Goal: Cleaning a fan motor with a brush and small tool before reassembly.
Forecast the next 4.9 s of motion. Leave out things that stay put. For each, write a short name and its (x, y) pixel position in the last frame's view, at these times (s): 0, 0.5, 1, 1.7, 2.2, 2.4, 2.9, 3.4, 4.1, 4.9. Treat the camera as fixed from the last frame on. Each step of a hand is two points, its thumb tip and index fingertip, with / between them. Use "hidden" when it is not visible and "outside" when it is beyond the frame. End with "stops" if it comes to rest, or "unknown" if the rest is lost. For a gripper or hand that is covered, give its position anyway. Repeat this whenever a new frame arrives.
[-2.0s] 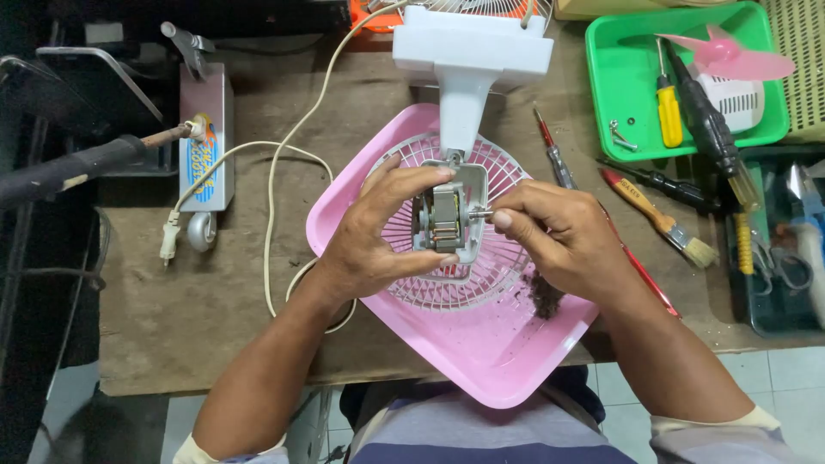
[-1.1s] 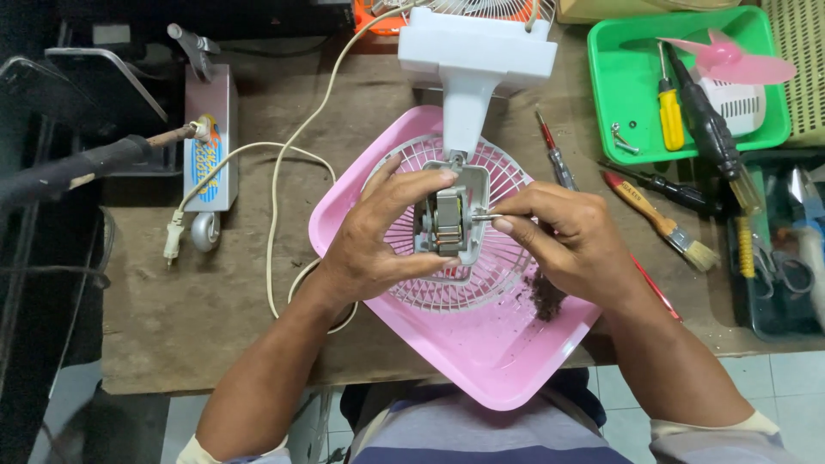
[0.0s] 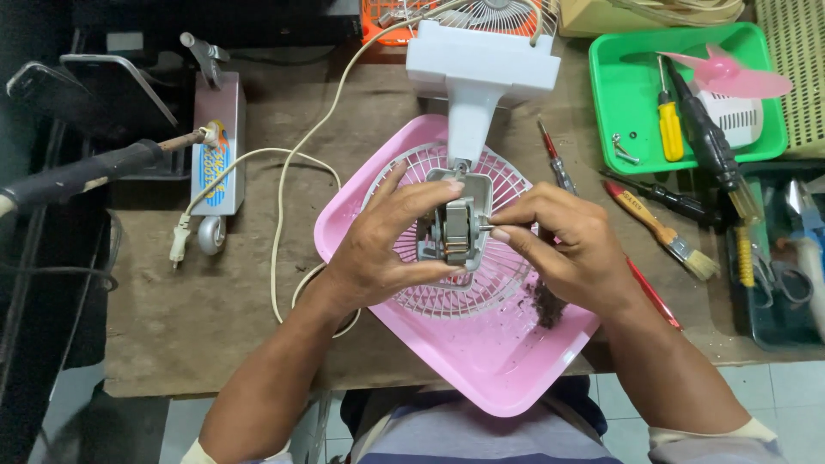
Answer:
pink plastic tray: (465, 269) (465, 269) (465, 269) (465, 269) (465, 269) (465, 269) (465, 269) (465, 269) (465, 269) (451, 244)
right hand: (497, 230)/(493, 221) (493, 232)/(490, 226) (493, 231)/(492, 225) (498, 232)/(496, 228) (499, 232)/(496, 228) (499, 228)/(498, 227) (498, 233)/(498, 212) outside (566, 295)/(595, 273) (594, 217)/(606, 200)

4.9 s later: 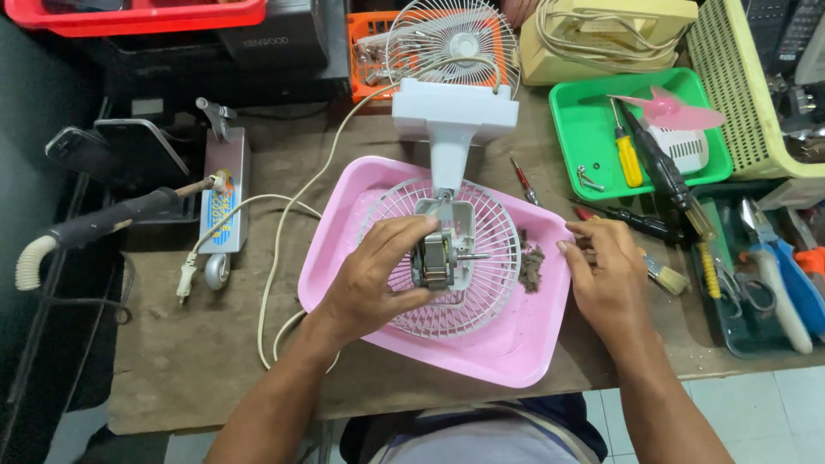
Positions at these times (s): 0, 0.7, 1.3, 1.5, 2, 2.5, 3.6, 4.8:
pink plastic tray: (437, 271) (459, 263) (455, 270) stops
right hand: (563, 240)/(571, 223) (573, 209)/(566, 187) (558, 190)/(551, 182) (514, 229)/(505, 223) (495, 249)/(496, 264) (493, 254)/(501, 272) stops

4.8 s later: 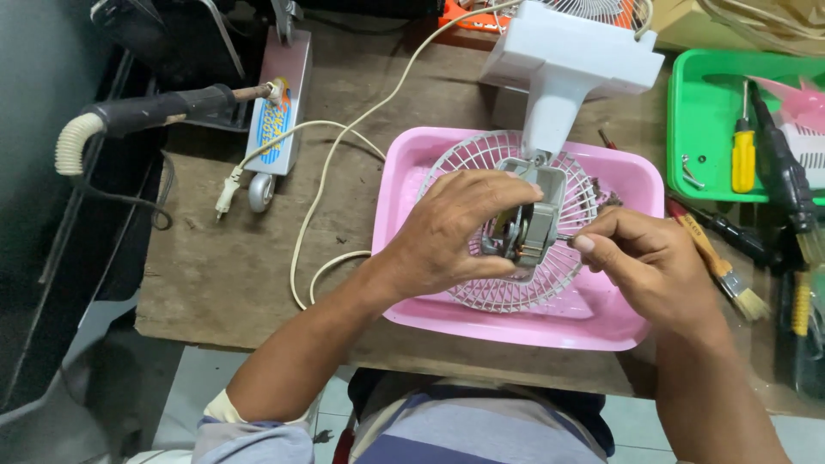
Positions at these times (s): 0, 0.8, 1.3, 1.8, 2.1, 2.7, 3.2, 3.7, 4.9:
left hand: (519, 271)/(536, 195) (521, 274)/(535, 196) (522, 274)/(536, 196) (520, 272)/(532, 196) (520, 271)/(535, 195) (526, 278)/(538, 195) (522, 273)/(536, 195) (522, 274)/(535, 195) (504, 254)/(499, 177)
right hand: (582, 240)/(581, 255) (574, 249)/(575, 243) (573, 248)/(574, 244) (694, 187)/(660, 201) (608, 229)/(595, 228) (570, 245)/(571, 239) (570, 243)/(571, 241) (571, 243)/(572, 240) (571, 239)/(571, 249)

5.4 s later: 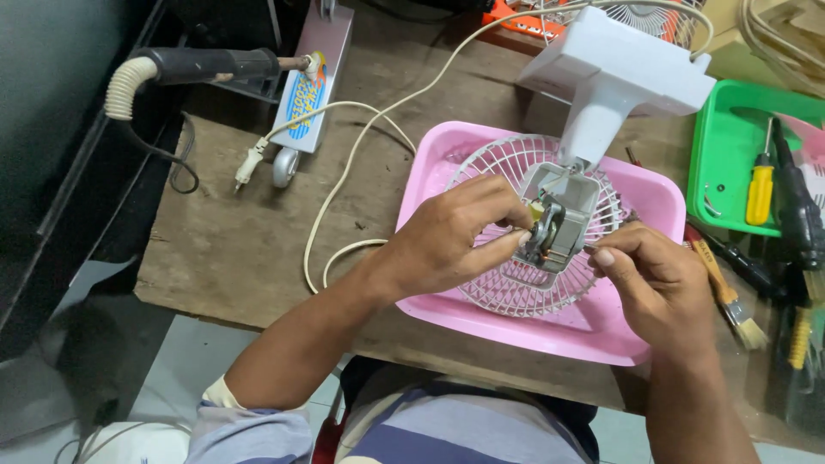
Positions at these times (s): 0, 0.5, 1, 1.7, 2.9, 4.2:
left hand: (524, 234)/(521, 233) (524, 234)/(521, 235) (523, 233)/(522, 234) (530, 279)/(571, 203) (550, 284)/(573, 204) (539, 275)/(574, 200)
right hand: (602, 251)/(596, 259) (598, 251)/(593, 260) (598, 252)/(594, 259) (597, 253)/(596, 260) (597, 255)/(596, 264) (664, 229)/(665, 234)

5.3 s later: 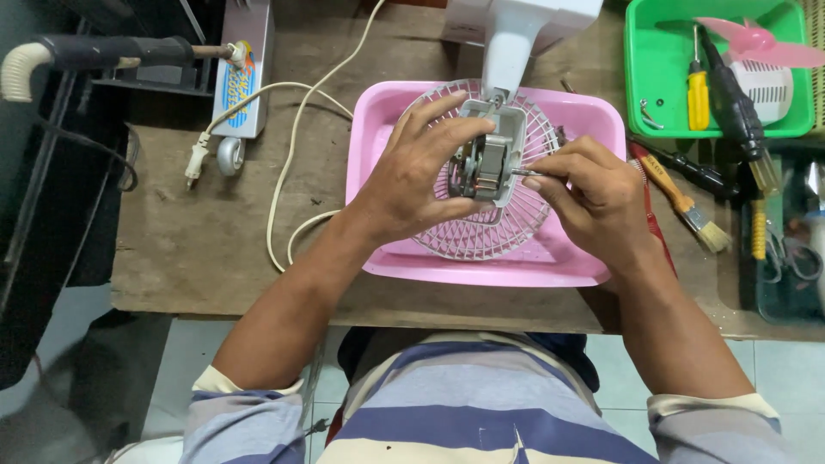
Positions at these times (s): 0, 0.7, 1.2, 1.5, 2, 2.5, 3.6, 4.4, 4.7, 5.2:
left hand: (491, 211)/(489, 124) (486, 211)/(487, 124) (488, 211)/(488, 125) (489, 212)/(487, 125) (490, 210)/(487, 125) (488, 210)/(488, 124) (486, 207)/(486, 125) (373, 103)/(389, 147) (323, 89)/(373, 28) (477, 299)/(564, 179)
right hand: (528, 177)/(531, 168) (527, 176)/(530, 169) (527, 176)/(530, 169) (528, 177)/(531, 168) (527, 179)/(531, 168) (531, 173)/(531, 172) (533, 173)/(532, 177) (557, 155)/(564, 159) (594, 141)/(630, 80) (666, 406)/(676, 339)

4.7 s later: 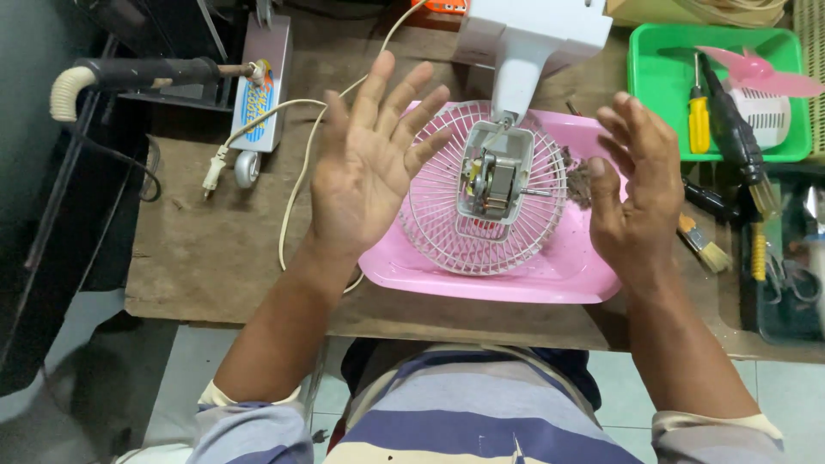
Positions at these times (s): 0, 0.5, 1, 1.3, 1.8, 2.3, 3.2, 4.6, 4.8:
metal fan motor: (494, 183) (494, 183) (494, 183) (494, 183) (494, 188) (503, 187) (496, 181) (519, 136) (519, 135)
left hand: (343, 112)/(389, 54) (486, 314)/(570, 202) (621, 279)/(699, 228) (482, 261)/(471, 298) (481, 235)/(501, 142) (497, 229)/(496, 141) (499, 221)/(500, 141) (492, 171)/(493, 159) (493, 166)/(502, 160)
right hand: (598, 164)/(632, 109) (665, 422)/(674, 358) (663, 299)/(597, 165) (627, 134)/(635, 142) (545, 203)/(544, 193) (551, 190)/(550, 194) (508, 231)/(523, 142) (562, 118)/(547, 103) (561, 119)/(547, 104)

